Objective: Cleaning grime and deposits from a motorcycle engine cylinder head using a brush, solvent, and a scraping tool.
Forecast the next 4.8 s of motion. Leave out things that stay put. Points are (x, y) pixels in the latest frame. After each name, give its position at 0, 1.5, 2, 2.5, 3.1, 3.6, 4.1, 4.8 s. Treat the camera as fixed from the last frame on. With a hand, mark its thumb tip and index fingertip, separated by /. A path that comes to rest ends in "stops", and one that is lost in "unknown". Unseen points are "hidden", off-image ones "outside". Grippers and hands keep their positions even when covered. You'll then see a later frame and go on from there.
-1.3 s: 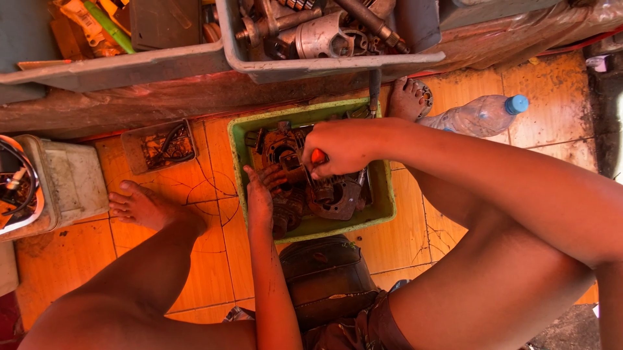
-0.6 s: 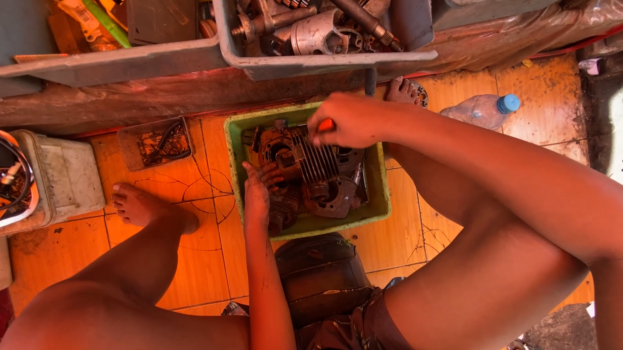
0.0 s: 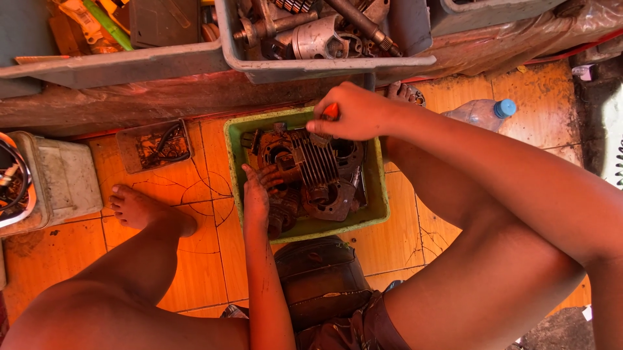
paintbrush with orange-tipped handle: (327, 121) (327, 146) (324, 129) (330, 148) (334, 152) (328, 134) (328, 119) (328, 136)
right hand: (310, 123)/(323, 130) (323, 157)/(325, 160) (316, 134)/(324, 139) (327, 152)/(325, 149) (326, 162)/(331, 164) (319, 142)/(325, 146) (313, 135)/(320, 135) (325, 143)/(329, 145)

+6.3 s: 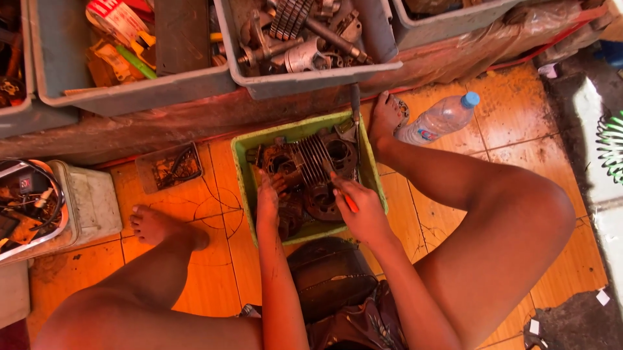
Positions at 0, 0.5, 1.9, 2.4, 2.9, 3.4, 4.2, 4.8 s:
left hand: (259, 168)/(279, 174) (260, 169)/(277, 175) (261, 169)/(276, 176) (261, 169)/(276, 176) (263, 165)/(273, 177) (264, 162)/(265, 179) stops
right hand: (337, 189)/(332, 181) (337, 191)/(334, 179) (332, 189)/(328, 179) (332, 198)/(329, 191) (337, 197)/(335, 192) (336, 202)/(334, 198) (332, 193)/(328, 188) (334, 193)/(329, 184)

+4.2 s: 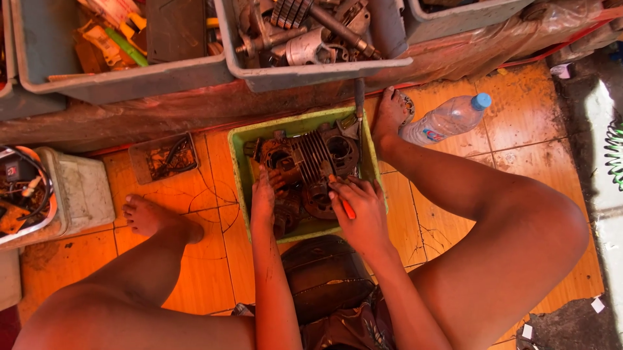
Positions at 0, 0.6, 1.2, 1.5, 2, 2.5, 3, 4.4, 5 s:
paintbrush with orange-tipped handle: (338, 191) (337, 185) (336, 202) (339, 203) (344, 202) (345, 191) (338, 193) (340, 199) (327, 198)
right hand: (332, 193)/(329, 186) (334, 193)/(329, 182) (336, 204)/(326, 191) (342, 203)/(341, 190) (345, 191)/(346, 185) (352, 175)/(348, 159) (332, 196)/(328, 193) (330, 199)/(328, 202) (317, 205)/(318, 204)

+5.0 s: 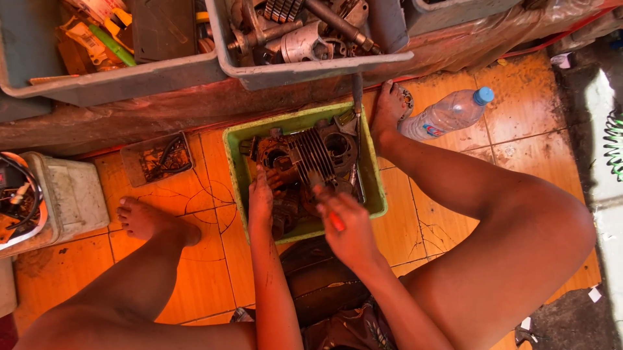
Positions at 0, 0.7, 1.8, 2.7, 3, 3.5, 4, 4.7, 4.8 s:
paintbrush with orange-tipped handle: (326, 199) (330, 202) (354, 196) (344, 201) (342, 209) (337, 202) stops
left hand: (261, 156)/(261, 173) (260, 156)/(260, 172) (261, 157)/(272, 167) (261, 154)/(261, 170) stops
right hand: (315, 206)/(316, 206) (327, 206)/(323, 201) (356, 202)/(353, 194) (336, 207)/(337, 203) (332, 213)/(337, 208) (332, 205)/(329, 200) (335, 210)/(333, 201) (336, 208)/(330, 198) (336, 208)/(330, 195)

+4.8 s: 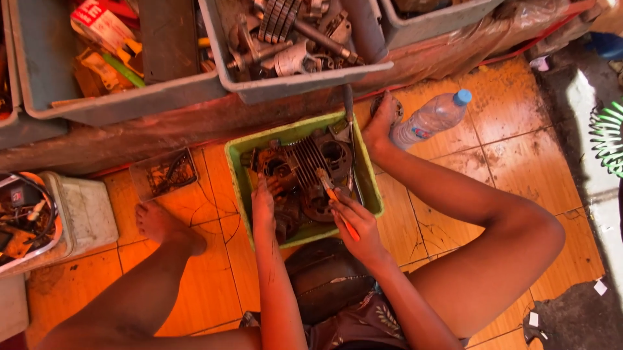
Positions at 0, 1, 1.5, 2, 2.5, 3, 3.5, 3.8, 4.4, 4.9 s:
paintbrush with orange-tipped handle: (337, 204) (330, 171) (319, 162) (301, 139) (291, 165) (284, 161) (277, 154) (273, 153) stops
left hand: (261, 171)/(264, 184) (261, 172)/(278, 174) (256, 175)/(274, 178) (261, 168)/(263, 186) (261, 167)/(263, 185) (264, 169)/(266, 186) (263, 173)/(273, 184) (264, 169)/(268, 186) (263, 176)/(264, 192) (260, 171)/(264, 187)
right hand: (334, 211)/(327, 199) (330, 177)/(326, 176) (317, 176)/(317, 177) (296, 146)/(299, 148) (283, 171)/(293, 169) (276, 164)/(285, 159) (273, 155)/(285, 155) (269, 152)/(277, 149) (267, 147)/(275, 145) (267, 150)/(276, 155)

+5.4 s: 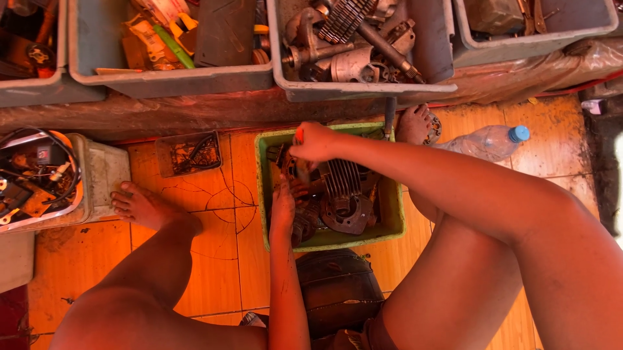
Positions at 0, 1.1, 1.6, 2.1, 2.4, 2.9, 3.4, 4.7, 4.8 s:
paintbrush with orange-tipped handle: (300, 152) (295, 172) (288, 187) (291, 190) (293, 187) (301, 187) (308, 195) (295, 158) (294, 154)
left hand: (282, 173)/(283, 186) (268, 177)/(295, 181) (269, 181)/(292, 185) (270, 177)/(294, 183) (268, 177)/(293, 182) (269, 178)/(295, 182) (268, 175)/(294, 180) (196, 215)/(117, 203) (199, 214)/(117, 205)
right hand: (293, 152)/(300, 152) (294, 178)/(303, 180) (296, 199)/(305, 198) (297, 193)/(303, 194) (297, 196)/(303, 198) (297, 199)/(307, 205) (317, 205)/(311, 204) (297, 161)/(311, 171) (292, 157)/(308, 164)

